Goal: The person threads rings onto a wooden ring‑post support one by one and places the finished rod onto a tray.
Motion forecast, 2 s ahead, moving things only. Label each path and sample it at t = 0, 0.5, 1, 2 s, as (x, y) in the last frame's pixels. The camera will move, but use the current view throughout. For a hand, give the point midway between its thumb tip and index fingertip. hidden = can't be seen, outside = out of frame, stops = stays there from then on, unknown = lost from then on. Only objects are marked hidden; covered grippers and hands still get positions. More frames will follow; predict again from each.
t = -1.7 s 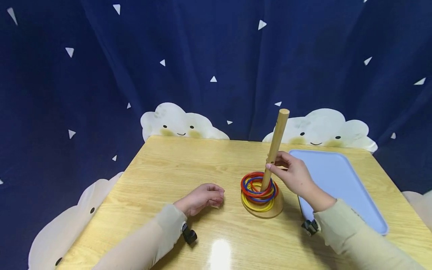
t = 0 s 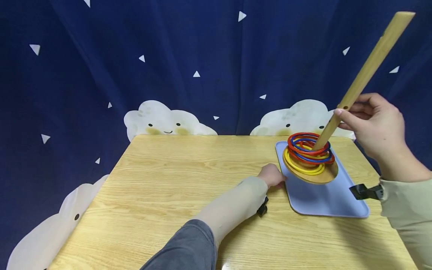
wooden ring post with colored rings: (320, 144) (312, 147) (277, 153) hidden
light blue plastic tray: (319, 180) (295, 184) (255, 195) (240, 197)
left hand: (286, 182) (263, 184) (223, 197) unknown
right hand: (342, 108) (330, 115) (286, 124) unknown

